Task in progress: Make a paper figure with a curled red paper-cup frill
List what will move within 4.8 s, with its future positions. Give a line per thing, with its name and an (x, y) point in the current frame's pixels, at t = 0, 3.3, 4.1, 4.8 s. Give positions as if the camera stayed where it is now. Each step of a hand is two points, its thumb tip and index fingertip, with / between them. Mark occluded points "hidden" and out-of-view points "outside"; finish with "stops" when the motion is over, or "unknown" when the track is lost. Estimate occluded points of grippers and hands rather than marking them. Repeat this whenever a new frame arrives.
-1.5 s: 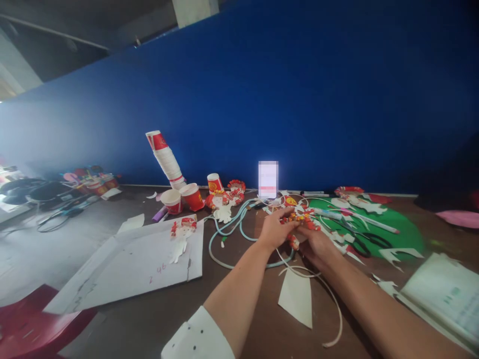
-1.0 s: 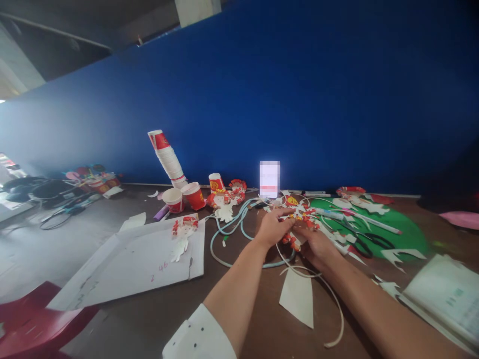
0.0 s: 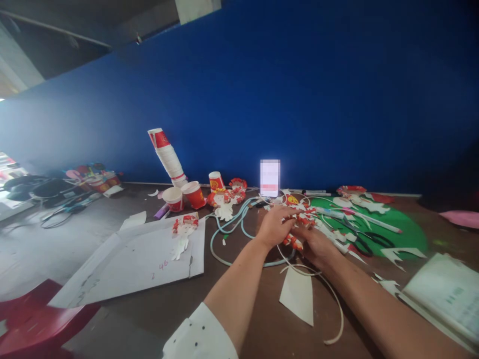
red and white paper-cup figure with frill: (298, 229) (305, 212) stops
left hand: (294, 219)/(304, 212) (301, 220)/(286, 206) (293, 215)/(288, 208) (284, 211)/(285, 209)

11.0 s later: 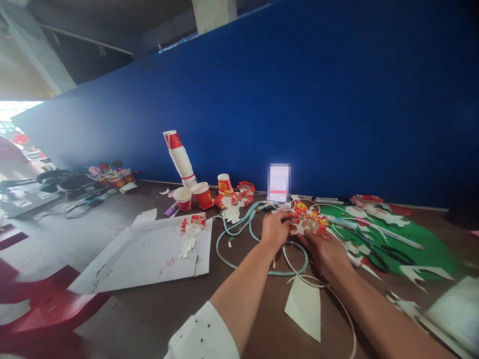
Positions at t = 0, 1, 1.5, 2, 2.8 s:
left hand: (289, 221)/(294, 215) (290, 222)/(295, 217) (295, 223)/(295, 219) (296, 223)/(295, 219) (304, 225)/(299, 219)

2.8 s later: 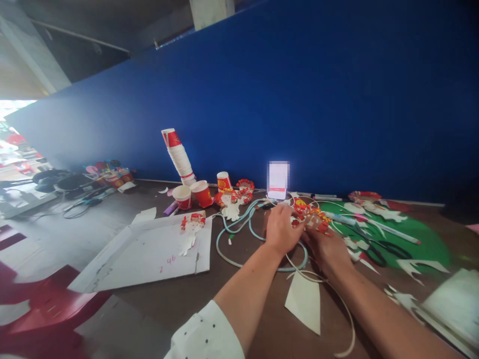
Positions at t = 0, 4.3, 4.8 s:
left hand: (304, 221)/(298, 215) (283, 215)/(288, 212) (285, 216)/(286, 215)

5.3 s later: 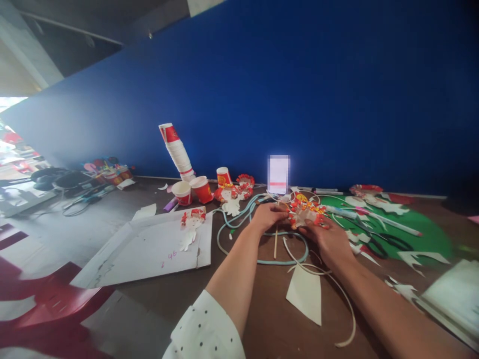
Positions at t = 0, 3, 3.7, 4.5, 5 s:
left hand: (290, 215)/(287, 212) (291, 218)/(286, 216) (290, 221)/(288, 219) (284, 223)/(284, 221) (290, 217)/(290, 211)
right hand: (304, 220)/(309, 214) (301, 222)/(304, 218) (300, 222)/(301, 218) (296, 223)/(300, 219) (302, 222)/(305, 216)

